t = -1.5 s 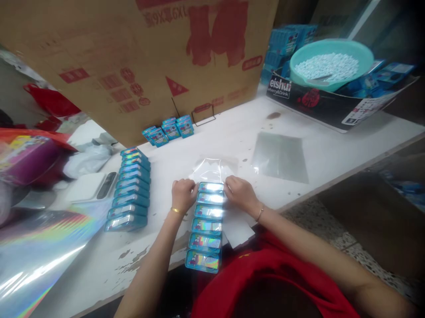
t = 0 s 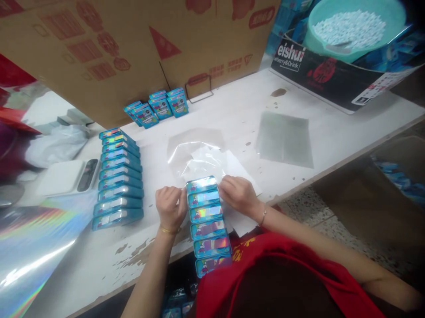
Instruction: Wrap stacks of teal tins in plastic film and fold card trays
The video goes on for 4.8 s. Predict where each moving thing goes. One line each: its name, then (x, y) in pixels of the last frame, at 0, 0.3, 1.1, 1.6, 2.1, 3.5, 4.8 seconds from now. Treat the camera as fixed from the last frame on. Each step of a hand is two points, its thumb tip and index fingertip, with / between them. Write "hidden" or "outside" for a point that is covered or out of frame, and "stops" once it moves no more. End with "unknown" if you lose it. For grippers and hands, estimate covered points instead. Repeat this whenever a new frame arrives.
pack of teal tins: (209, 226) (208, 225) (207, 224) (206, 226) (207, 225) (197, 188) (201, 234)
clear plastic film sleeve: (197, 163) (196, 165) (196, 169) (191, 169) (190, 171) (183, 170) (178, 183)
left hand: (185, 190)/(183, 202) (186, 194)/(186, 198) (187, 198)/(186, 205) (185, 202)/(187, 206) (183, 202)/(184, 208) (216, 158)/(213, 148) (173, 219)/(175, 223)
right hand: (220, 187)/(223, 193) (222, 185)/(224, 187) (218, 181)/(221, 181) (218, 188)/(219, 193) (215, 188)/(220, 193) (210, 194)/(213, 197) (205, 198)/(211, 204)

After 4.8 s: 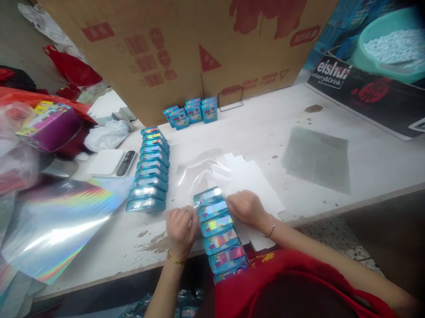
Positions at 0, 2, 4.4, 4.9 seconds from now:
pack of teal tins: (220, 236) (224, 251) outside outside
clear plastic film sleeve: (205, 183) (222, 247) outside outside
left hand: (196, 215)/(197, 220) (246, 308)/(238, 313) unknown
right hand: (229, 202)/(233, 209) (266, 259)/(274, 267) unknown

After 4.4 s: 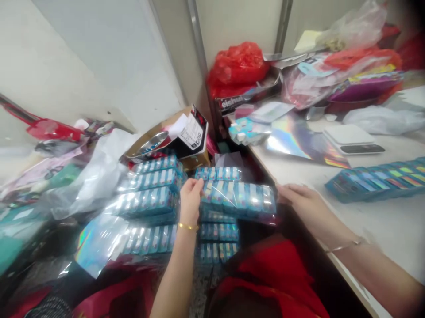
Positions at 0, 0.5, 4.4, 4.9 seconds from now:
pack of teal tins: (237, 199) (211, 161) (211, 168) (220, 164)
clear plastic film sleeve: (237, 199) (211, 161) (211, 168) (220, 164)
left hand: (202, 180)/(201, 188) (187, 152)/(187, 156) (225, 152)/(209, 141) (229, 146)/(214, 141)

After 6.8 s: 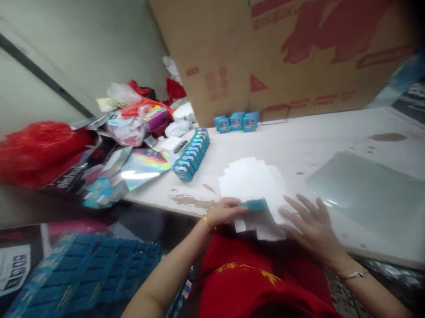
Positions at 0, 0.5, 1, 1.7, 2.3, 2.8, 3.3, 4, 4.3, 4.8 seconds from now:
white and teal card tray: (252, 193) (250, 195) (251, 190) (251, 180) (252, 177) (250, 174) (247, 176) (252, 169) (241, 174) (250, 182)
left hand: (246, 210)/(242, 215) (237, 243)/(244, 222) (229, 218)/(235, 217) (247, 205)/(246, 207) (250, 203)/(251, 202) (243, 203)/(227, 180) (247, 202)/(239, 184) (257, 204)/(258, 208) (257, 210)/(262, 213) (249, 200)/(251, 196)
right hand: (283, 225)/(276, 211) (271, 217)/(265, 217) unknown

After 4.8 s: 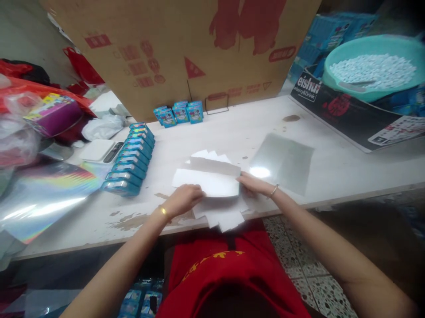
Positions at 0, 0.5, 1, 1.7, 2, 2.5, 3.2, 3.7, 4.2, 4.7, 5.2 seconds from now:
white and teal card tray: (207, 181) (210, 178) (209, 180) (212, 180) (207, 184) (213, 190) (213, 191) (213, 189) (210, 190) (210, 186) (206, 182)
left hand: (209, 203)/(210, 196) (212, 186)/(208, 184) (204, 193)/(201, 194) (206, 197)/(199, 198) (218, 201)/(215, 201) (195, 209)/(209, 207) (198, 219)/(217, 218) (203, 224)/(213, 220) unknown
right hand: (237, 178)/(234, 180) (223, 195)/(221, 183) (229, 190)/(229, 192) (224, 194)/(229, 193) (227, 182)/(226, 182) (222, 224)/(213, 213) (221, 220)/(225, 219) (218, 213)/(217, 214) (220, 213)/(216, 210) (221, 225)/(216, 212) (220, 204)/(218, 192)

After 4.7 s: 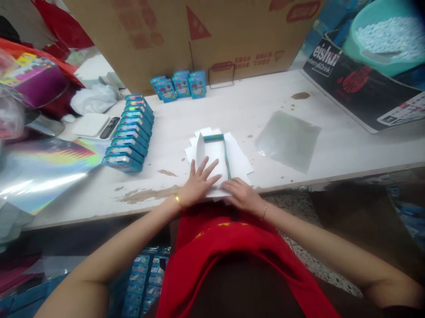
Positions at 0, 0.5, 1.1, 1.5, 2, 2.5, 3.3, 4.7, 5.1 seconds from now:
white and teal card tray: (214, 162) (211, 158) (210, 159) (216, 150) (212, 140) (198, 142) (193, 138) (216, 149) (215, 165)
right hand: (225, 198)/(220, 186) (224, 178)/(223, 167) (221, 186)/(216, 177) (222, 178)/(238, 155) (221, 166)/(227, 151) (217, 170)/(221, 148) (220, 164)/(208, 155) (233, 171)/(230, 168) (238, 177)/(230, 171)

